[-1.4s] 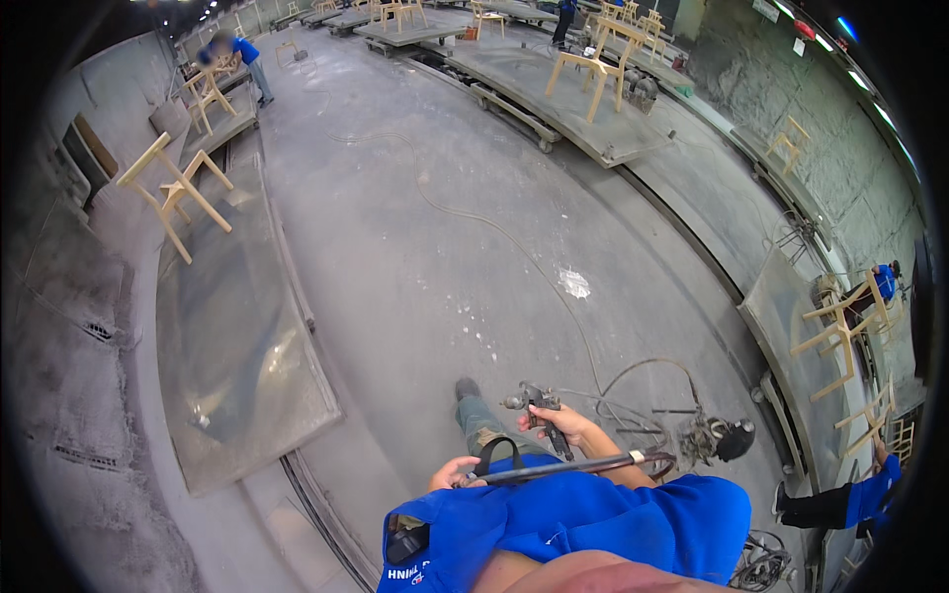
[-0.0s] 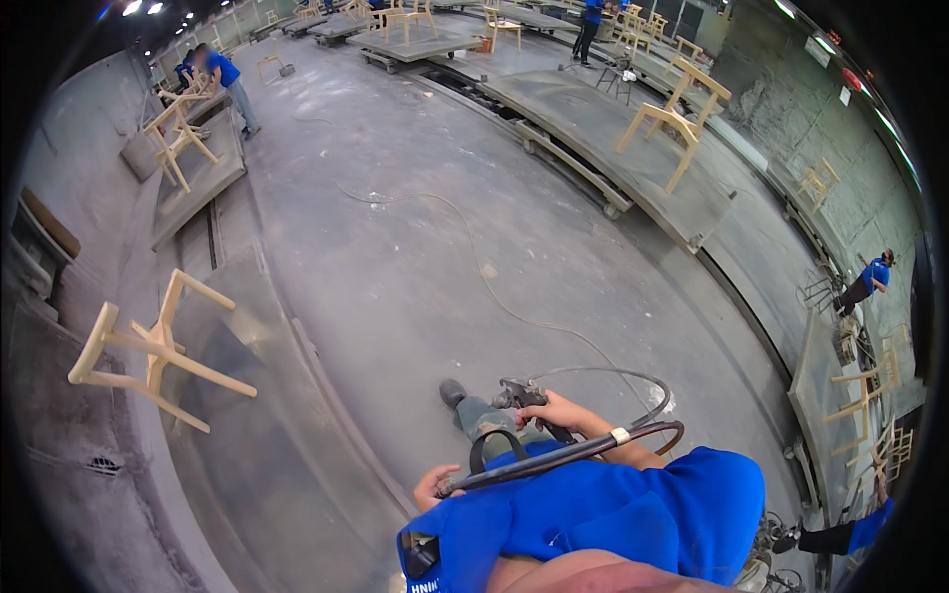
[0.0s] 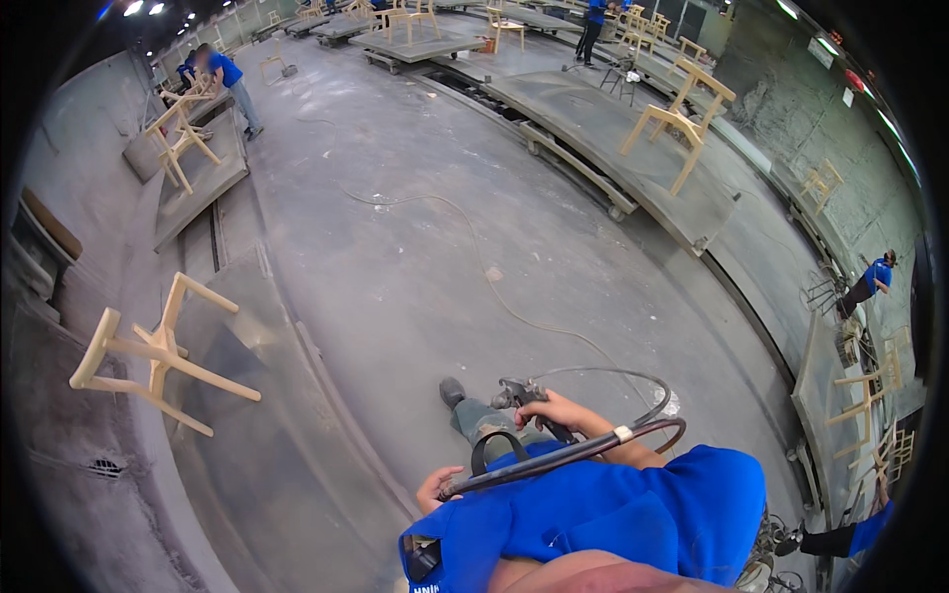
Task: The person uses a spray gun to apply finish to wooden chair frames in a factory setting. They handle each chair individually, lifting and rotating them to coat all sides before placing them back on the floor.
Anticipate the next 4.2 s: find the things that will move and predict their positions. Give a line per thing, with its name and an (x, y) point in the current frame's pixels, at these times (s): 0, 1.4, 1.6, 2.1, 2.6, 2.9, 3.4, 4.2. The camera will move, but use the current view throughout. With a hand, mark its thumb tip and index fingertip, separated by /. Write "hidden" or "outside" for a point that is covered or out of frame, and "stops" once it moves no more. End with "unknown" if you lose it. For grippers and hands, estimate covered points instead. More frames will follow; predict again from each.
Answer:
light wooden chair frame: (160, 348) (156, 336) (157, 331) (183, 337) (175, 348) (176, 360) (178, 370) (179, 356)
metal spray gun: (526, 400) (255, 196) (228, 203) (171, 247) (215, 234) (194, 196) (261, 182) (237, 224)
dark spray gun hose: (564, 457) (267, 238) (249, 228) (215, 227) (254, 233) (243, 215) (296, 212) (269, 184)
left hand: (465, 493)/(456, 468) (125, 314)/(106, 364) (131, 307)/(108, 354) (109, 340)/(120, 369) (93, 362)/(83, 394) (82, 374)/(78, 409) (79, 389)/(78, 418) (85, 379)/(85, 395)
right hand: (522, 410)/(520, 413) (253, 175)/(256, 202) (223, 186)/(229, 210) (163, 234)/(170, 254) (204, 226)/(215, 240) (191, 178)/(190, 206) (252, 171)/(261, 191) (249, 210)/(235, 228)

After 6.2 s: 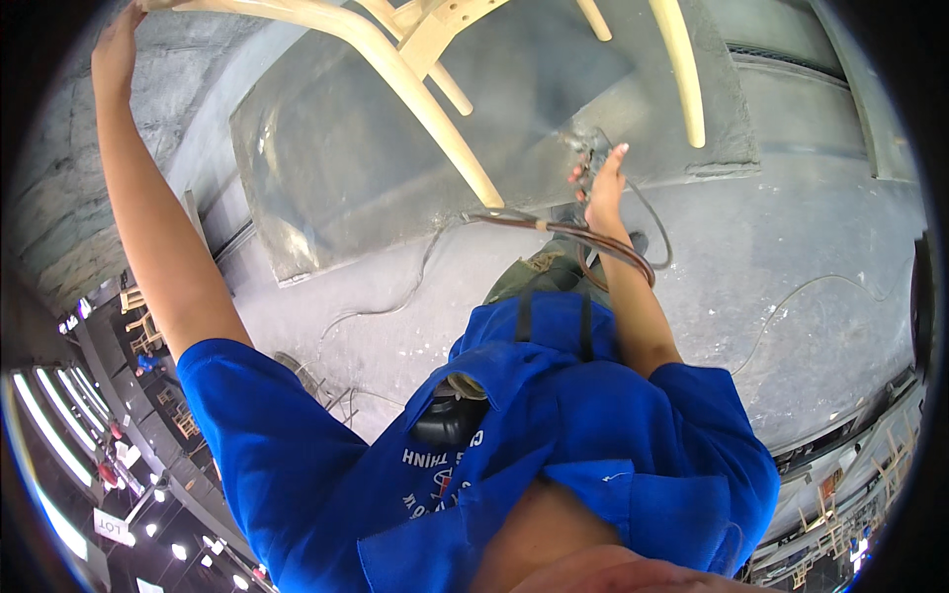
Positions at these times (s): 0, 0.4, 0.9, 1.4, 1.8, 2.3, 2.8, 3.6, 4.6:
light wooden chair frame: (430, 30) (452, 13) (447, 20) (459, 13) outside outside outside outside outside
metal spray gun: (593, 160) (598, 31) (615, 42) (744, 50) (776, 167) (902, 187) (872, 178) (741, 82) (513, 18)
dark spray gun hose: (546, 225) (535, 332) (549, 304) (676, 196) (704, 259) (783, 272) (799, 290) (692, 204) (534, 147)
right hand: (625, 145)/(585, 158) (664, 16)/(567, 32) (666, 6)/(595, 36) (777, 33)/(728, 38) (793, 163)/(765, 177) unknown

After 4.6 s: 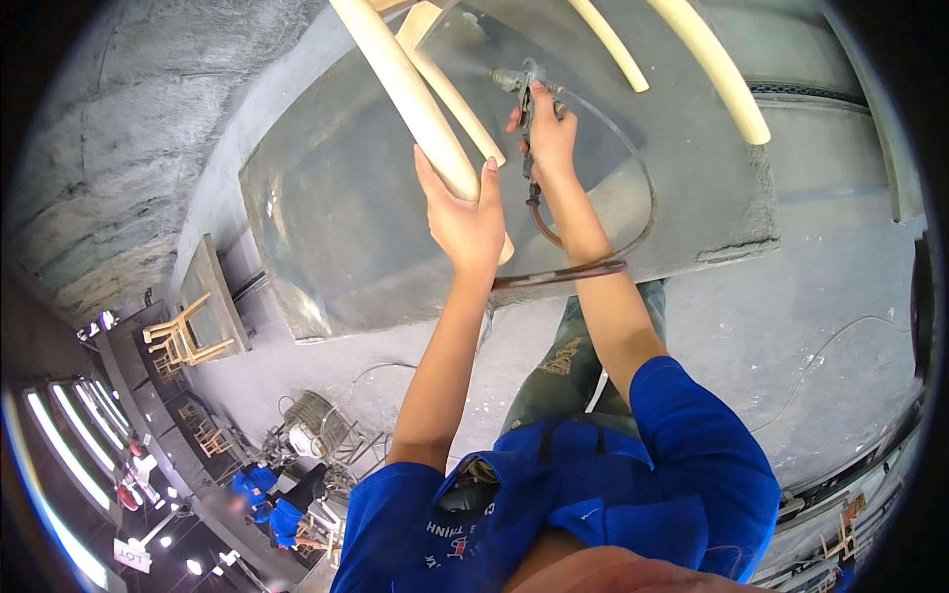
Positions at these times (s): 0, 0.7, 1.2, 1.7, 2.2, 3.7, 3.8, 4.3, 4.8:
light wooden chair frame: (415, 30) outside outside outside (414, 10) (550, 112) (564, 100) (621, 124) (621, 124)
metal spray gun: (529, 95) (588, 133) (607, 90) (614, 123) (588, 109) (857, 444) (817, 462) (849, 486) (774, 366)
dark spray gun hose: (556, 276) (546, 365) (543, 301) (549, 347) (547, 457) (669, 512) (668, 520) (663, 539) (664, 488)
left hand: (492, 163)/(413, 148) (483, 172)/(411, 155) (483, 175)/(412, 158) (478, 172)/(405, 153) (516, 227)/(447, 204) (574, 293)/(560, 290) (565, 273)/(552, 268) (561, 335)/(558, 338) (489, 442)/(499, 449)
right hand: (536, 83)/(521, 99) (601, 149)/(572, 141) (591, 102)/(590, 101) (607, 154)/(609, 134) (600, 187)/(603, 106) (871, 495)/(872, 395) (833, 503)/(828, 421) (853, 536)/(846, 474) (809, 374)/(774, 358)

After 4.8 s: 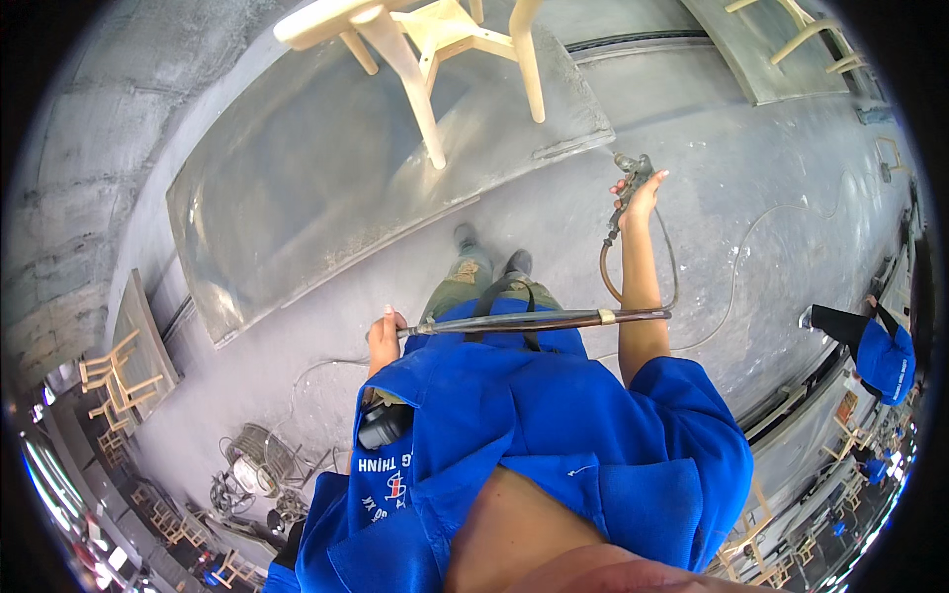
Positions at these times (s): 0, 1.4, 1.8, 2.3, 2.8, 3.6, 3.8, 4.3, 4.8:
light wooden chair frame: (440, 33) (440, 33) (440, 33) (440, 33) (440, 33) (440, 33) (448, 41) (448, 71) (470, 59)
metal spray gun: (632, 181) (574, 131) (548, 182) (532, 201) (517, 193) (696, 237) (597, 298) (649, 277) (729, 225)
dark spray gun hose: (578, 317) (513, 383) (523, 367) (506, 369) (468, 425) (552, 447) (566, 427) (599, 401) (653, 380)
left hand: (387, 308)/(402, 332) (345, 286)/(365, 317) (396, 290)/(402, 322) (383, 283)/(390, 316) (385, 262)/(401, 294) (394, 201)/(405, 197) (308, 56)/(331, 44) (390, 142)/(386, 114) (628, 49)/(599, 49)
right hand: (667, 171)/(629, 176) (562, 128)/(560, 149) (551, 172)/(540, 184) (540, 189)/(524, 199) (524, 207)/(502, 201) (680, 260)/(682, 244) (600, 305)/(581, 305) (659, 285)/(632, 289) (733, 245)/(705, 241)

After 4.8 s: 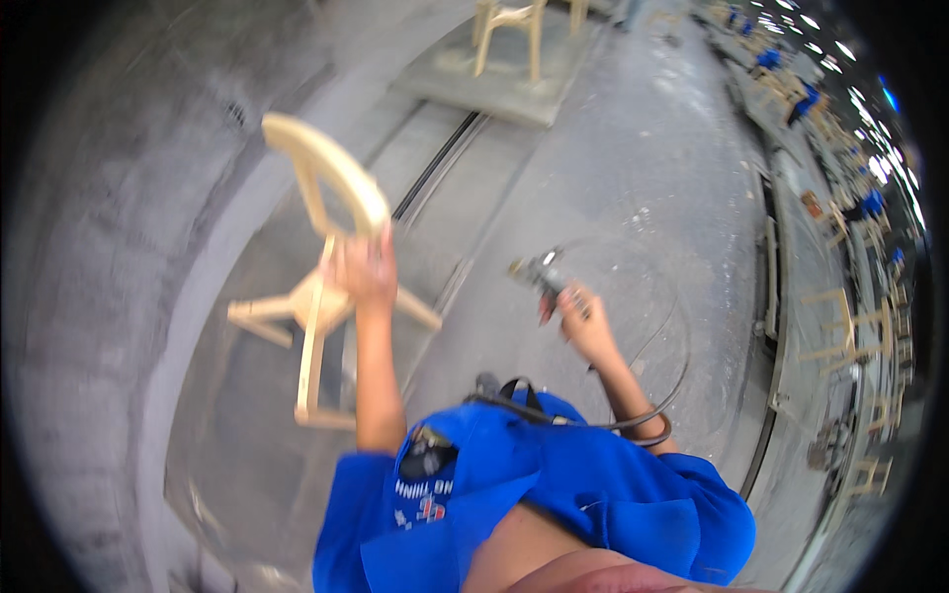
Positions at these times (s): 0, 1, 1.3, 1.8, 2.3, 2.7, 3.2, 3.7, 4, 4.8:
light wooden chair frame: (319, 296) (302, 282) (302, 282) (302, 282) (302, 282) (302, 282) (302, 282) (302, 282) (302, 282) (301, 312)
metal spray gun: (546, 277) (485, 254) (484, 275) (406, 308) (441, 292) (398, 328) (423, 372) (356, 348) (369, 357) (478, 368)
dark spray gun hose: (586, 425) (551, 401) (551, 403) (528, 454) (499, 482) (490, 422) (489, 422) (412, 435) (415, 431) (526, 453)
left hand: (390, 227)/(375, 243) (472, 454)/(455, 457) (468, 459)/(446, 466) (430, 481)/(410, 475) (408, 485)/(390, 472) (416, 462)/(393, 452) (426, 451)/(403, 449) (387, 456)/(368, 455) (357, 448)/(348, 447) (318, 372)/(331, 395)
right hand: (555, 290)/(544, 302) (497, 231)/(482, 261) (483, 263)/(483, 285) (403, 321)/(413, 300) (433, 305)/(445, 306) (394, 330)/(399, 341) (415, 357)/(417, 375) (378, 328)/(349, 350) (379, 335)/(363, 357) (487, 350)/(474, 370)

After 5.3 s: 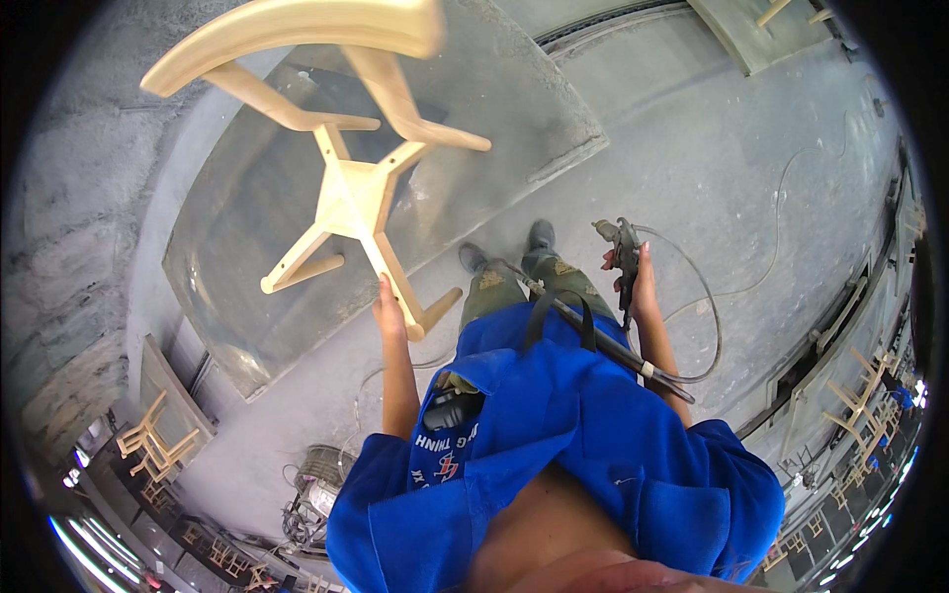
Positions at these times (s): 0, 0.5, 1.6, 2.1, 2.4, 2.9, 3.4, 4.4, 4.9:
light wooden chair frame: (353, 196) (362, 82) (352, 120) stops
metal spray gun: (624, 252) (686, 209) (577, 241) (532, 255) (507, 254) (475, 283) (438, 345) (390, 160) (457, 97)
dark spray gun hose: (641, 366) (675, 358) (520, 424) (532, 431) (547, 402) (488, 414) (379, 465) (376, 392) (397, 368)
left hand: (382, 272)/(399, 278) (444, 133)/(456, 141) (411, 361)/(401, 349) (437, 369)/(430, 364) (443, 366)/(433, 363) (349, 375)/(351, 373) (302, 385)/(310, 382) (265, 328)/(282, 329) (266, 309)/(286, 316)
right hand: (651, 241)/(613, 248) (724, 209)/(674, 190) (625, 244)/(574, 222) (574, 249)/(525, 230) (537, 236)/(496, 239) (488, 261)/(472, 276) (473, 366)/(432, 333) (438, 142)/(377, 147) (513, 74)/(450, 78)

